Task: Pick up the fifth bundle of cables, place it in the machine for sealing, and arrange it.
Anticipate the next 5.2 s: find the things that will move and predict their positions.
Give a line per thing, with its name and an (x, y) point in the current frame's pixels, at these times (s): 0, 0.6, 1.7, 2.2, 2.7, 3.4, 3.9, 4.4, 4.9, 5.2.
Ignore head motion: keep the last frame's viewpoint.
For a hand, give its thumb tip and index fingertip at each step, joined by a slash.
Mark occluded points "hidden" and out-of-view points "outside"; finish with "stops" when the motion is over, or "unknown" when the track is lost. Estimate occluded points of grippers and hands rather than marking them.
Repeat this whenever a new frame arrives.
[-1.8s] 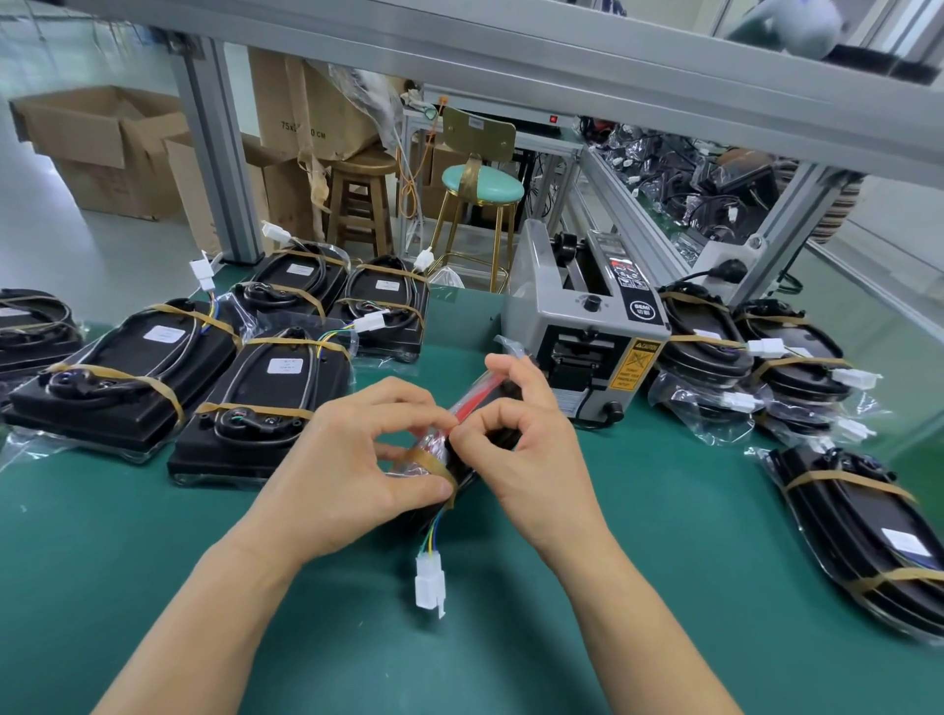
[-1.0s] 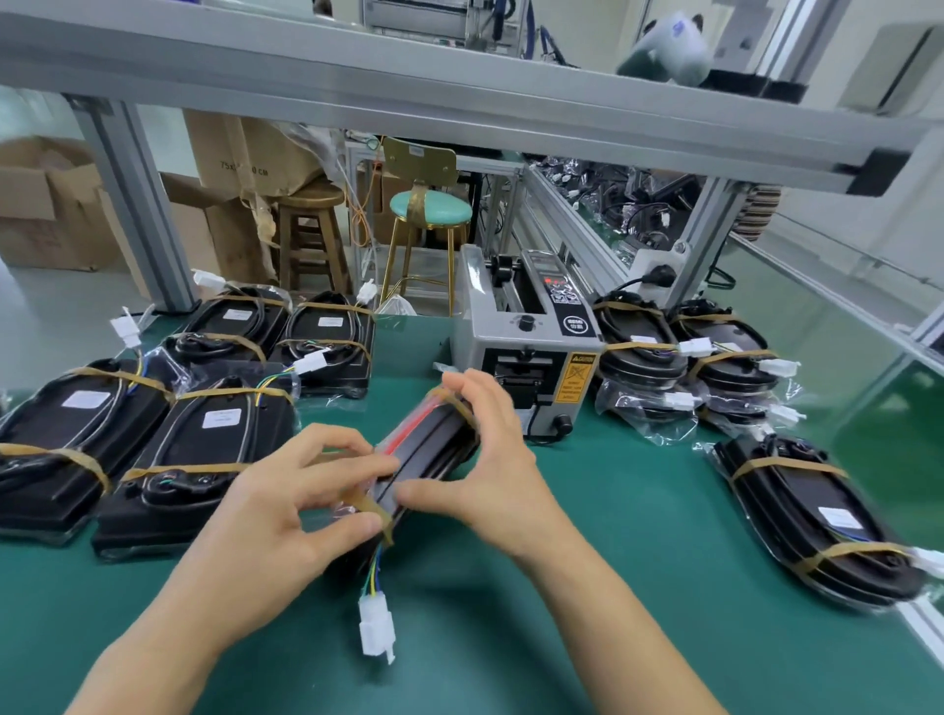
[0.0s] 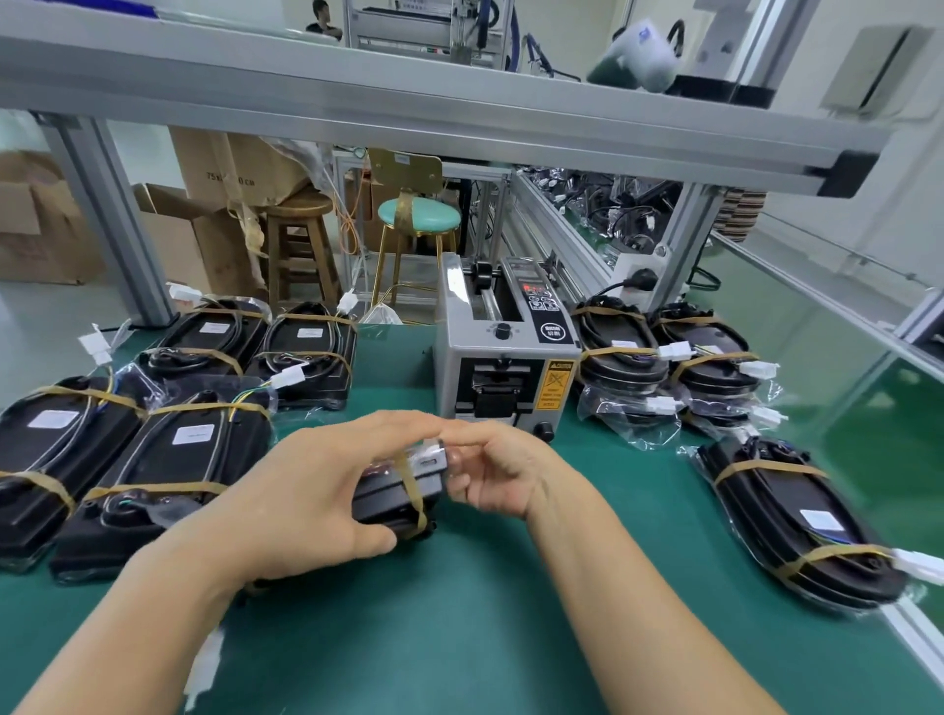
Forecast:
black bagged unit with banded cable: (351, 504) (358, 502) (353, 495) (358, 498) (354, 502) (359, 444) (340, 447) (360, 457) (371, 450) (376, 449)
left hand: (388, 544)/(464, 422) (415, 524)/(425, 447) (421, 503)/(414, 419) (421, 506)/(414, 436) (424, 515)/(424, 433) (327, 515)/(346, 366) (373, 499)/(352, 406) (381, 501)/(372, 417) (402, 485)/(378, 411) (397, 485)/(383, 413)
right hand: (420, 443)/(419, 430) (522, 383)/(511, 401) (426, 449)/(422, 468) (435, 449)/(451, 433) (420, 448)/(435, 434) (394, 469)/(405, 393) (518, 416)/(506, 413) (503, 378)/(502, 383) (388, 428)/(383, 439) (400, 434)/(385, 442)

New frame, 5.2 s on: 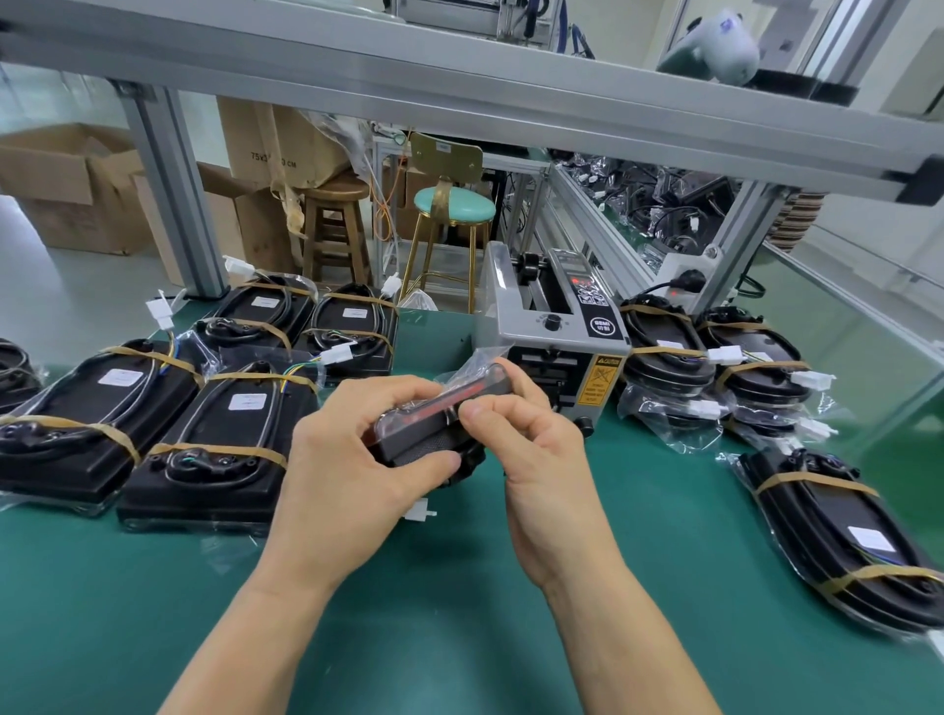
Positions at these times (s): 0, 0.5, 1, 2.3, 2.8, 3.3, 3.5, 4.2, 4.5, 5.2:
black bagged unit with banded cable: (434, 427) (435, 428) (434, 428) (425, 430) (416, 427) (441, 456) (427, 461) (442, 466) (442, 466) (422, 472)
left hand: (452, 465)/(446, 392) (452, 464)/(448, 392) (452, 465)/(446, 394) (456, 464)/(439, 392) (430, 460)/(419, 390) (354, 474)/(351, 364) (409, 508)/(400, 393) (413, 530)/(401, 443) (414, 533)/(364, 396) (431, 518)/(401, 447)
right hand: (456, 415)/(441, 422) (450, 414)/(444, 429) (461, 417)/(469, 396) (497, 446)/(461, 403) (521, 476)/(473, 380) (476, 497)/(473, 417) (472, 481)/(453, 415) (571, 395)/(563, 406) (553, 367)/(557, 376) (408, 484)/(404, 502)

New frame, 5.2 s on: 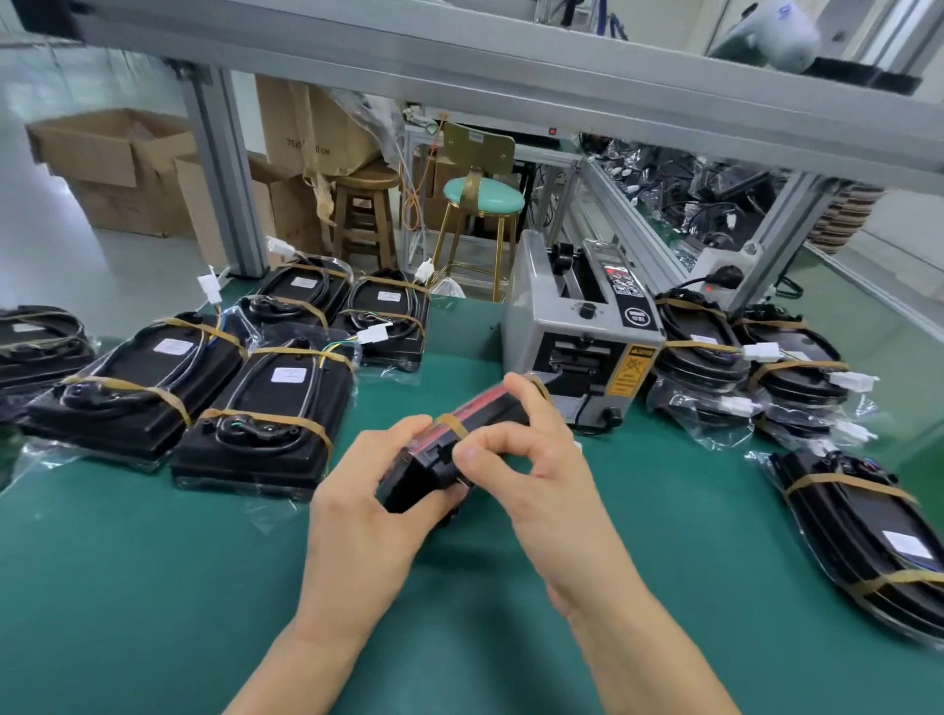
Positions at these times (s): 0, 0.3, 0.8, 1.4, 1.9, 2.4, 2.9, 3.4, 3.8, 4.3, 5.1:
left hand: (465, 491)/(441, 420) (466, 496)/(443, 425) (465, 498)/(444, 424) (460, 502)/(441, 429) (470, 482)/(472, 385) (494, 451)/(512, 409) (501, 448)/(517, 400) (503, 460)/(499, 410) (495, 465)/(490, 422) (487, 465)/(506, 427) (490, 452)/(507, 412)
right hand: (447, 455)/(445, 470) (438, 452)/(431, 465) (445, 453)/(441, 479) (452, 443)/(493, 377) (520, 405)/(502, 393) (595, 362)/(587, 375) (580, 360)/(586, 364) (512, 423)/(502, 427) (504, 424)/(495, 427) (529, 417)/(547, 409) (510, 416)/(503, 411)

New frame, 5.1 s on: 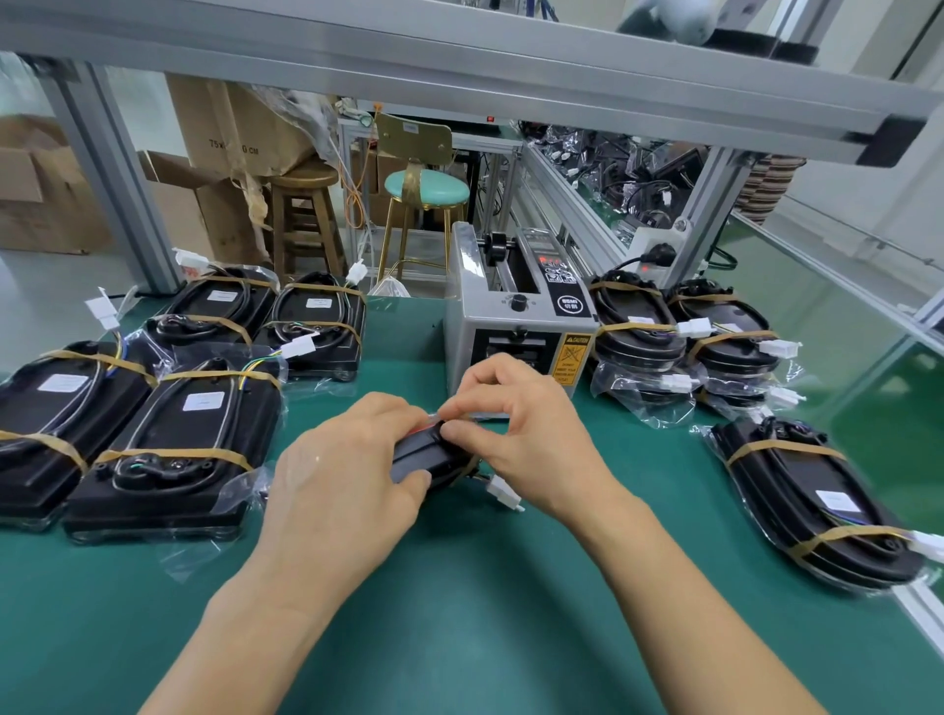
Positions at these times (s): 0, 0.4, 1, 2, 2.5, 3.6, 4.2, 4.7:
black bagged unit with banded cable: (391, 467) (389, 470) (391, 467) (391, 464) (391, 464) (393, 452) (374, 425) (373, 441)
left hand: (422, 465)/(437, 419) (422, 463)/(428, 423) (424, 460)/(433, 418) (421, 458)/(433, 420) (422, 459)/(431, 423) (393, 501)/(389, 396) (386, 456)/(382, 320) (389, 468)/(379, 370)
right hand: (441, 424)/(434, 419) (446, 427)/(443, 428) (462, 414)/(458, 427) (451, 416)/(452, 427) (450, 438)/(444, 442) (461, 507)/(513, 365) (410, 430)/(416, 353) (527, 385)/(517, 387)

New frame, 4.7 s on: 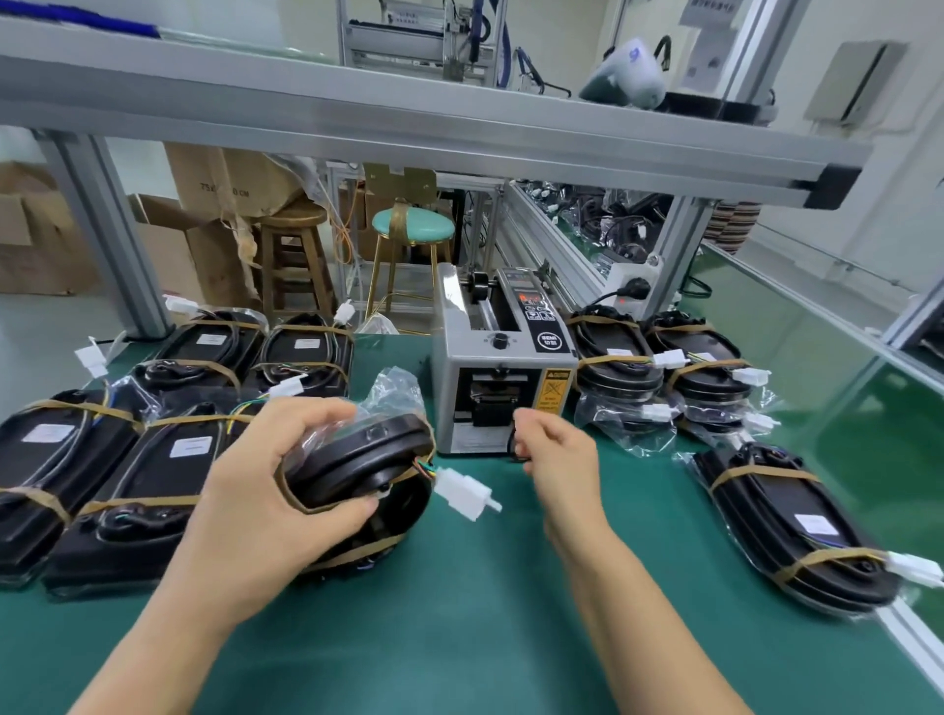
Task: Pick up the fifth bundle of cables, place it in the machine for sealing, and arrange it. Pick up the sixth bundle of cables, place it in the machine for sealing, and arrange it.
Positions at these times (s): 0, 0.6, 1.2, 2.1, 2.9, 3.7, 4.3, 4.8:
black bagged unit with banded cable: (358, 486) (372, 532) (227, 342) (197, 316) stops
black bagged unit with banded cable: (794, 523) (794, 523) (794, 523) (794, 523) (794, 523) (776, 543) (489, 518) (499, 475)
left hand: (375, 511)/(365, 415) (359, 476)/(347, 364) (134, 331)/(144, 317) (132, 318)/(148, 326) (316, 371)/(336, 352) (528, 526)/(518, 486) (470, 583)/(494, 487) (500, 564)/(465, 441)
right hand: (511, 421)/(501, 423) (382, 498)/(383, 393) (258, 283)/(292, 265) (435, 511)/(449, 443) (587, 511)/(599, 436) (729, 593)/(719, 423) (583, 514)/(502, 452) (494, 459)/(495, 377)

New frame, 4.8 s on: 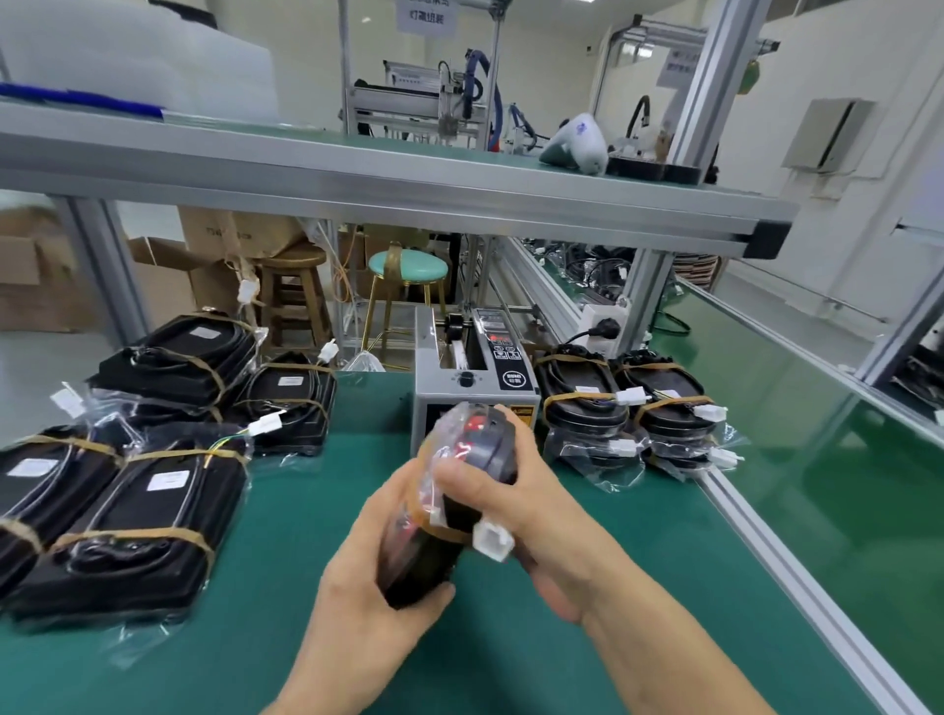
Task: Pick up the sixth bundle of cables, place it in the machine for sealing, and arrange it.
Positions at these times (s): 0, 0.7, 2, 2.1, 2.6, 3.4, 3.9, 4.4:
black bagged unit with banded cable: (443, 504) (412, 491) (355, 495) (355, 496) (337, 503) (342, 506) (344, 507) (350, 509)
left hand: (453, 595)/(418, 473) (452, 580)/(428, 432) (367, 535)/(376, 454) (368, 538)/(377, 455) (392, 539)/(373, 462) (398, 539)/(376, 463) stops
right hand: (428, 488)/(448, 412) (384, 481)/(415, 429) (470, 423)/(471, 429) (471, 424)/(471, 428) (395, 467)/(397, 482) (402, 472)/(395, 494) (401, 480)/(399, 499) (411, 471)/(422, 442)

